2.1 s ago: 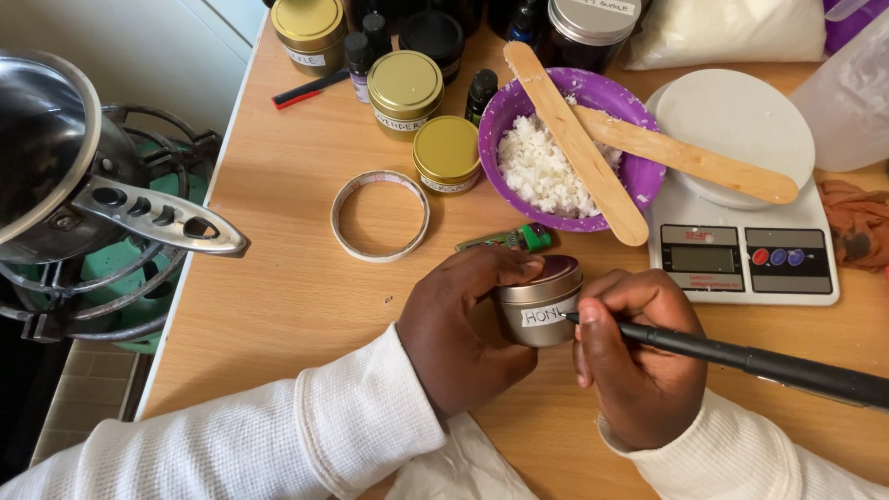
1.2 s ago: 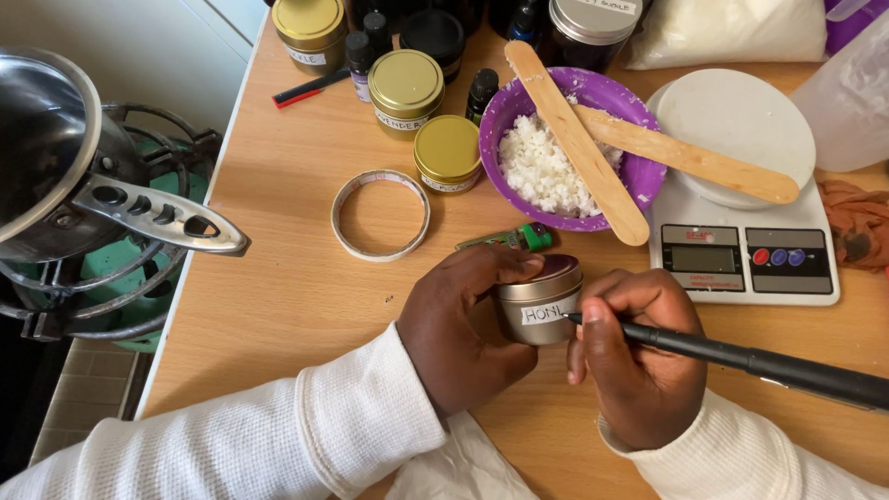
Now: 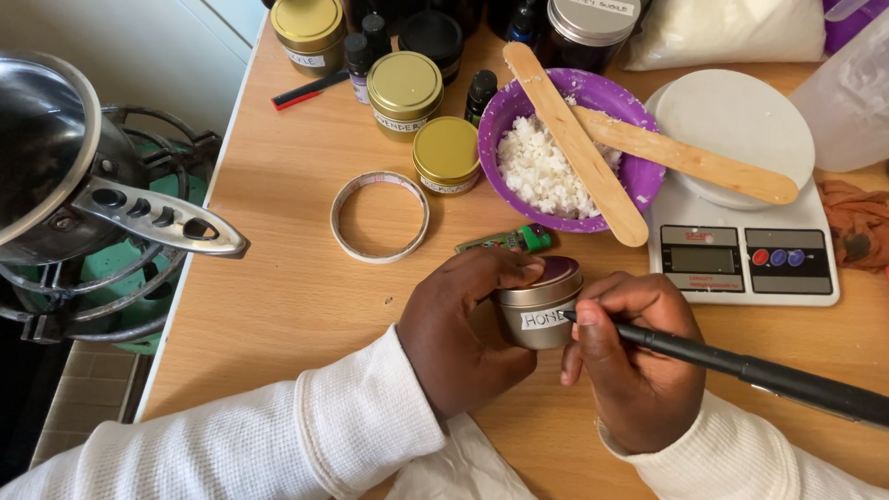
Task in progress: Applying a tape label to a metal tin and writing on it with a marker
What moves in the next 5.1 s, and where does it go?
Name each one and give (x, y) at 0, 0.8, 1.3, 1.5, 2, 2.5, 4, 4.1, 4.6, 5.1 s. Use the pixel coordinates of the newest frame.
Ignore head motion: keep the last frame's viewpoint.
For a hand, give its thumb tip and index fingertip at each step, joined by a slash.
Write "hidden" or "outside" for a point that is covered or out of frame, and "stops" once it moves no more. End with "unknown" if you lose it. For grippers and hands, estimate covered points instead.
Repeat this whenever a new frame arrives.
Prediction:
left hand: (523, 352)/(537, 278) (528, 350)/(538, 276) (522, 351)/(536, 277) (523, 351)/(537, 275) (523, 349)/(537, 275) (522, 349)/(535, 275) (526, 334)/(537, 271) (535, 338)/(540, 265) (556, 346)/(559, 269) (558, 344)/(561, 266)
right hand: (588, 310)/(603, 316) (593, 309)/(606, 313) (602, 309)/(606, 315) (597, 311)/(603, 316) (594, 308)/(604, 316) (597, 311)/(606, 320) (607, 304)/(615, 321) (601, 311)/(610, 323) (594, 308)/(609, 317) (591, 309)/(604, 318)

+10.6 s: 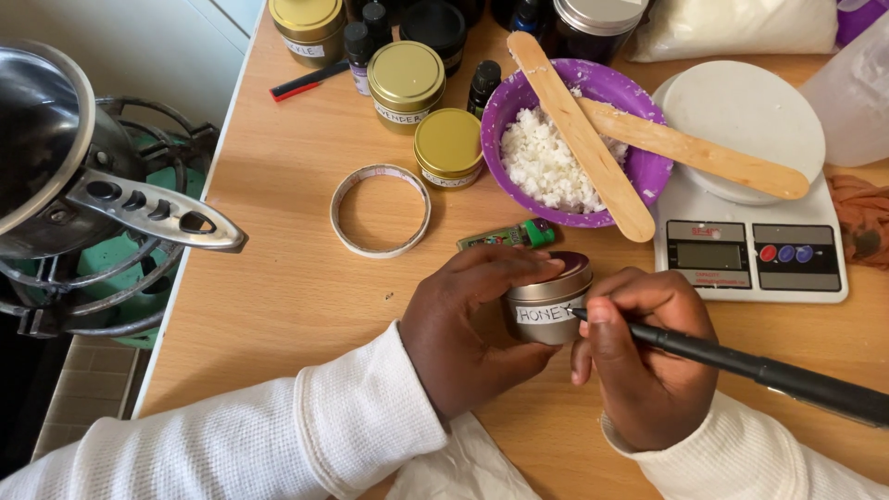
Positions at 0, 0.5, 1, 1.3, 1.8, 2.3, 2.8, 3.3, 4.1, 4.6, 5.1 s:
left hand: (561, 343)/(562, 267) (562, 344)/(563, 265) (537, 338)/(541, 262) (533, 347)/(529, 277) (531, 347)/(536, 285) (530, 349)/(533, 286) (531, 347)/(534, 284) (532, 346)/(533, 285) (538, 339)/(531, 280) (544, 341)/(535, 284) (533, 338)/(530, 281)
right hand: (603, 307)/(611, 318) (598, 307)/(611, 317) (624, 302)/(626, 313) (611, 308)/(619, 317) (602, 305)/(613, 314) stops

